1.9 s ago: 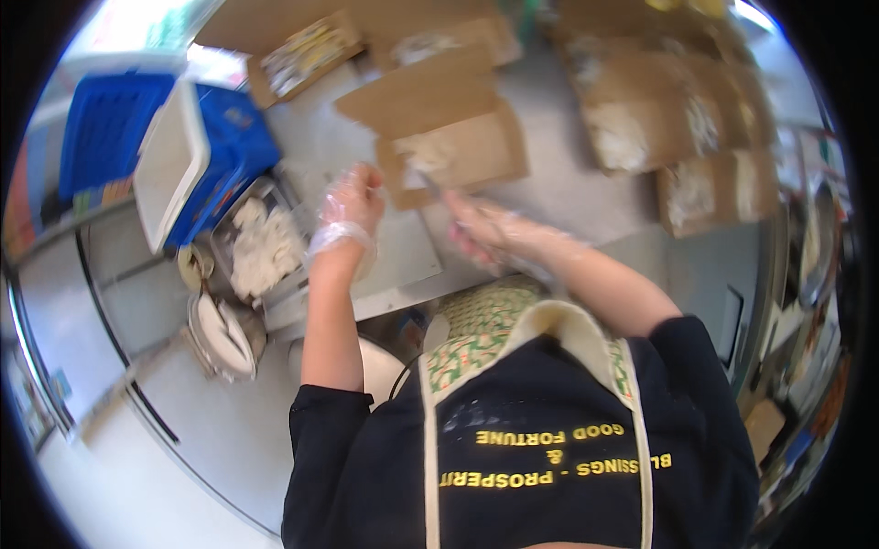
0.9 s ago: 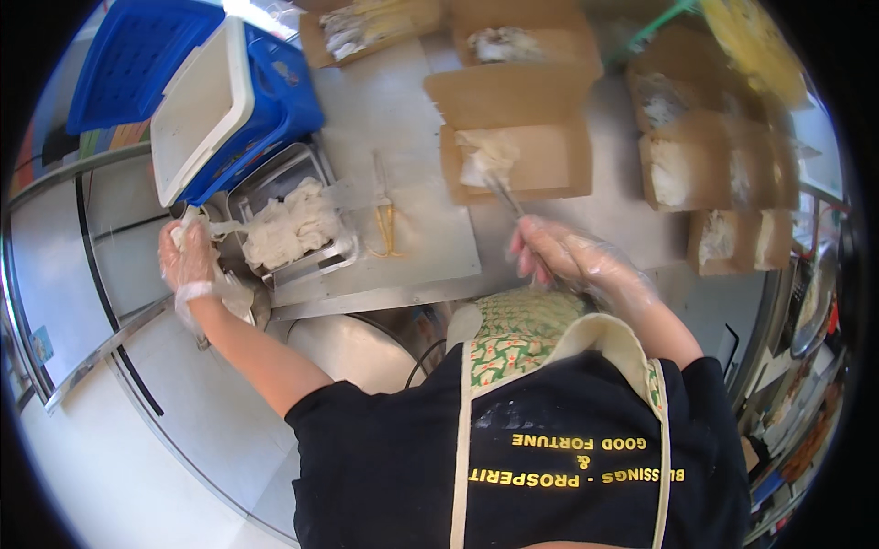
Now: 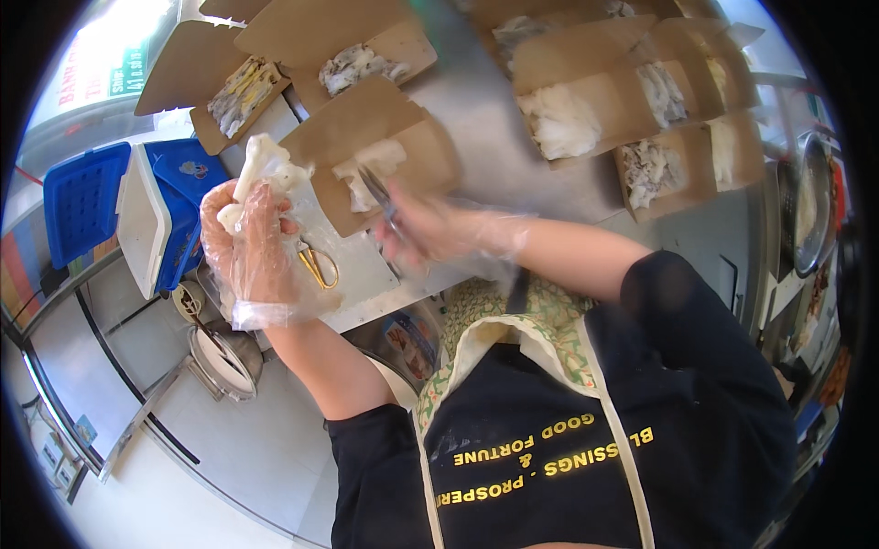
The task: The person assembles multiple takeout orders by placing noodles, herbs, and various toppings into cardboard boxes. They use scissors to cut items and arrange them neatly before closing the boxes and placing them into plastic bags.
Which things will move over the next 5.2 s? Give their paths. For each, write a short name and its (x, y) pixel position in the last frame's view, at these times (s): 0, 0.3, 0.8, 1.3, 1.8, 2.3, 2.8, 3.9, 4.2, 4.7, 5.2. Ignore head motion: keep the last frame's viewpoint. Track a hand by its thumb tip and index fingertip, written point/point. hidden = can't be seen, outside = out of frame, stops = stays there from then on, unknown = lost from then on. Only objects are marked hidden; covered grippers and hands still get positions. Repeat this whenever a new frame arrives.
silver kitchen scissors: (390, 213) (375, 198) (361, 214) (356, 242) (317, 235) (301, 222) (299, 232) (303, 235) (317, 246) (304, 296) (366, 222)
long white rice sheet piece: (258, 167) (317, 184) (334, 201) (371, 188) stops
speckled steamed rice rolls: hidden hidden hidden (162, 213) (162, 213) (173, 200) (191, 193) (202, 191) (154, 229) (71, 310) (297, 166)
left hand: (257, 185)/(246, 181) (322, 180)/(308, 182) (321, 213)/(312, 209) (135, 281)/(131, 278) (172, 234)/(175, 218) (158, 203)/(162, 195) (168, 211)/(170, 203) (172, 206)/(176, 194) (118, 236)/(121, 230) (39, 343)/(30, 327) (270, 185)/(254, 170)
right hand: (387, 183)/(374, 237) (375, 170)/(367, 224) (365, 203)/(380, 245) (345, 228)/(366, 264) (305, 229)/(331, 262) (287, 218)/(316, 247) (288, 231)/(313, 257) (292, 233)/(315, 258) (308, 247)/(328, 271) (301, 319)/(318, 311) (375, 196)/(360, 243)

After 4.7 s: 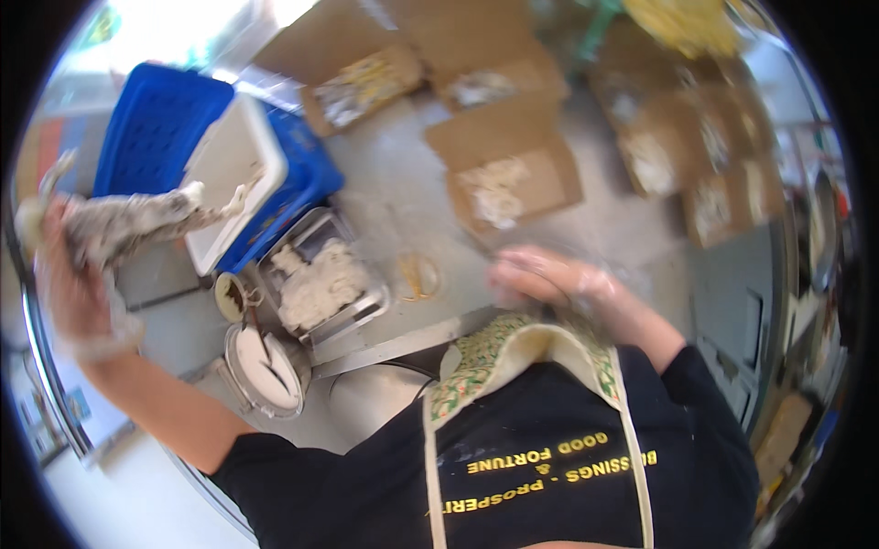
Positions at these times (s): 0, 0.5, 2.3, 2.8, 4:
silver kitchen scissors: (500, 261) (527, 217) (582, 246) (648, 270) (791, 377)
brown cardboard takeout box: (511, 178) (511, 178) (511, 178) (556, 217) (791, 346)
speckled steamed rice rolls: (124, 220) (490, 156) (779, 337) stops
left hand: (61, 227)/(56, 203) (487, 149)/(471, 131) (451, 174)/(434, 163) (533, 223)/(522, 212) (796, 339)/(794, 329)
right hand: (507, 277)/(499, 282) (545, 194)/(513, 237) (566, 251)/(568, 250) (647, 268)/(657, 260) (791, 375)/(789, 378)

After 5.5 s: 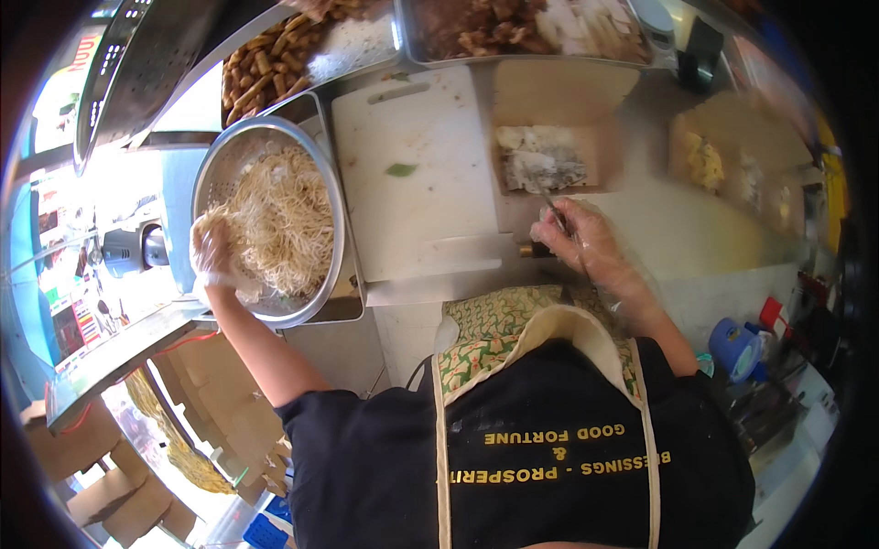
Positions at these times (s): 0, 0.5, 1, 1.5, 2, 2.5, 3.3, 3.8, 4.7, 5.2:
silver kitchen scissors: (563, 224) (629, 221) (617, 201) (619, 211) (614, 212) (566, 192) (598, 214) (597, 193) (601, 190) (523, 227)
handful of bean sprouts: (227, 233) (533, 138) (608, 140) (602, 150) stops
bunch of green herbs: hidden hidden hidden hidden hidden (139, 39) (452, 84) (572, 150) (585, 154) (592, 151)
left hand: (225, 230)/(214, 217) (527, 136)/(504, 107) (608, 153)/(599, 120) (493, 62)/(491, 46) (114, 64)/(121, 44) (130, 49)/(140, 35) (449, 68)/(435, 49) (587, 156)/(578, 128) (569, 152)/(563, 113) (267, 213)/(253, 205)
right hand: (539, 231)/(552, 230) (644, 225)/(647, 228) (662, 196)/(650, 225) (644, 191)/(626, 227) (628, 194)/(606, 230) (567, 167)/(551, 207) (621, 214)/(621, 211) (629, 185)/(632, 216) (620, 187)/(627, 220) (552, 240)/(554, 218)

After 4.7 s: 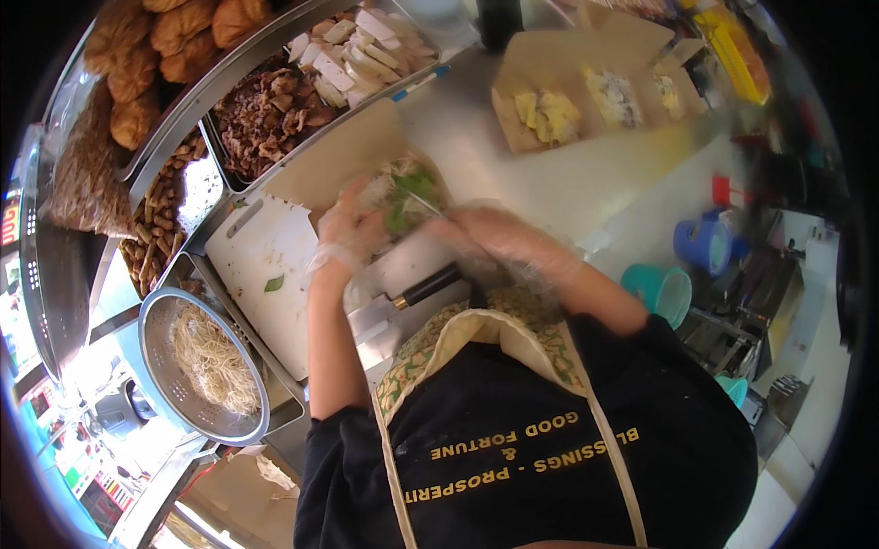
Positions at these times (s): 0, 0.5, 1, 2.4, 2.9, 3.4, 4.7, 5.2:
silver kitchen scissors: (445, 217) (385, 291) (328, 314) (328, 314) (328, 314) (328, 314) (355, 335) (327, 303)
pale pork sausage slices: hidden hidden hidden (338, 75) (383, 209) hidden hidden (376, 210)
small fried spring roll: hidden hidden hidden (316, 102) (338, 243) hidden (385, 193) (386, 195)
left hand: (372, 219)/(356, 182) (194, 369)/(184, 365) (165, 294)/(155, 283) (377, 97)/(354, 89) (339, 251)/(340, 238) (345, 235)/(340, 222) (393, 203)/(378, 196) (243, 199)/(242, 194)
right hand: (431, 228)/(466, 245) (384, 316)/(387, 287) (379, 104)/(389, 102) (362, 57)/(351, 40) (371, 209)/(359, 193) (370, 223)/(364, 203) (332, 300)/(322, 301) (343, 315)/(325, 292)

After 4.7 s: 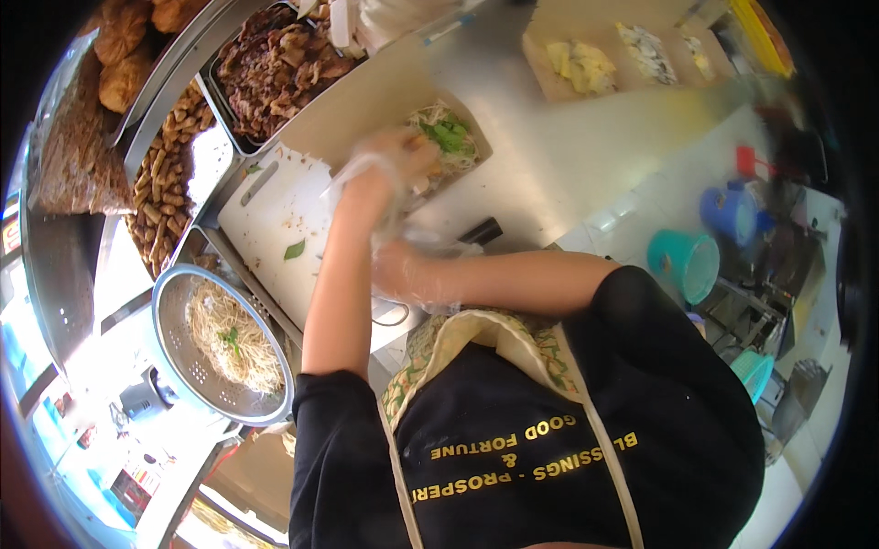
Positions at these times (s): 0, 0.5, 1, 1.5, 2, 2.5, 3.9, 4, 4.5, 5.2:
silver kitchen scissors: (385, 299) (355, 266) (352, 273) (346, 262) (324, 247) (249, 162) (474, 174) (488, 199) (468, 186) (474, 196)
portion of grilled pork: hidden hidden hidden (248, 84) (251, 92) (224, 94) (440, 121) (442, 118) (441, 131) (441, 131)
left hand: (427, 150)/(409, 144) (256, 156)/(255, 151) (232, 103)/(230, 89) (244, 91)/(253, 76) (251, 86)/(257, 74) (192, 94)/(203, 85) (423, 115)/(442, 85) (419, 115)/(438, 87) (314, 189)/(325, 157) (223, 173)/(222, 160)
right hand: (360, 262)/(347, 264) (372, 278)/(351, 253) (365, 281)/(356, 266) (356, 273)/(348, 250) (318, 264)/(309, 244) (240, 126)/(233, 175) (493, 168)/(507, 194) (499, 203)/(517, 206) (437, 220)/(425, 205) (54, 140)/(54, 127)

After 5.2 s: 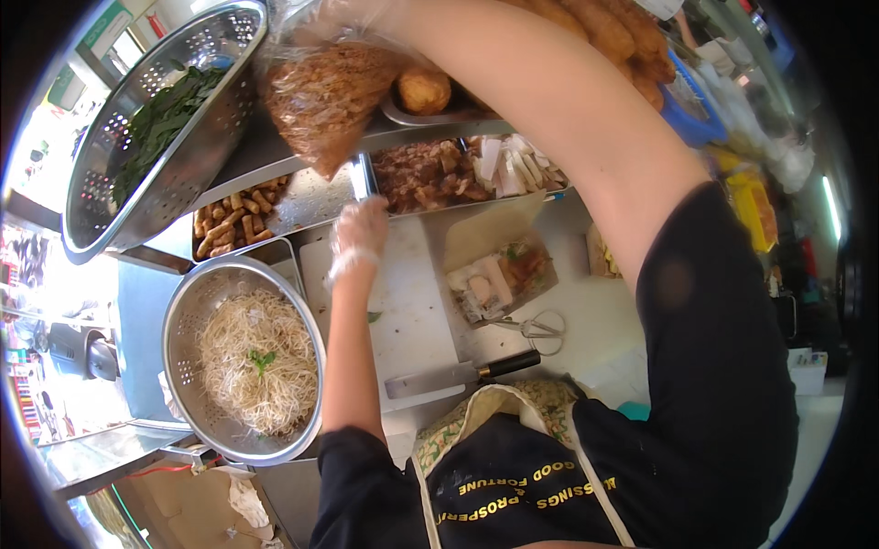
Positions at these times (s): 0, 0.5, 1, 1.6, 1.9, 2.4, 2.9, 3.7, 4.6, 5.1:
small piece of grilled pork: hidden (399, 187) (461, 266) (519, 254) (523, 255) (514, 258) hidden hidden hidden hidden
pinch of fried shallots: hidden hidden (429, 113) (553, 232) (516, 244) (511, 246) (500, 249) (512, 265) stops
left hand: (378, 215)/(380, 205) (398, 162)/(390, 160) (457, 264)/(451, 255) (519, 253)/(512, 244) (522, 256)/(513, 250) (513, 253)/(507, 253) (423, 192)/(415, 178) (419, 257)/(409, 252) (412, 299)/(388, 275) (396, 283)/(374, 260)
right hand: (294, 42)/(298, 31) (303, 26)/(308, 15) (507, 146)/(498, 124) (571, 237)/(569, 237) (538, 255)/(534, 257) (532, 252)/(528, 250) (507, 258)/(507, 255) (463, 298)/(440, 287) (400, 274)/(394, 240) (556, 236)/(555, 228)

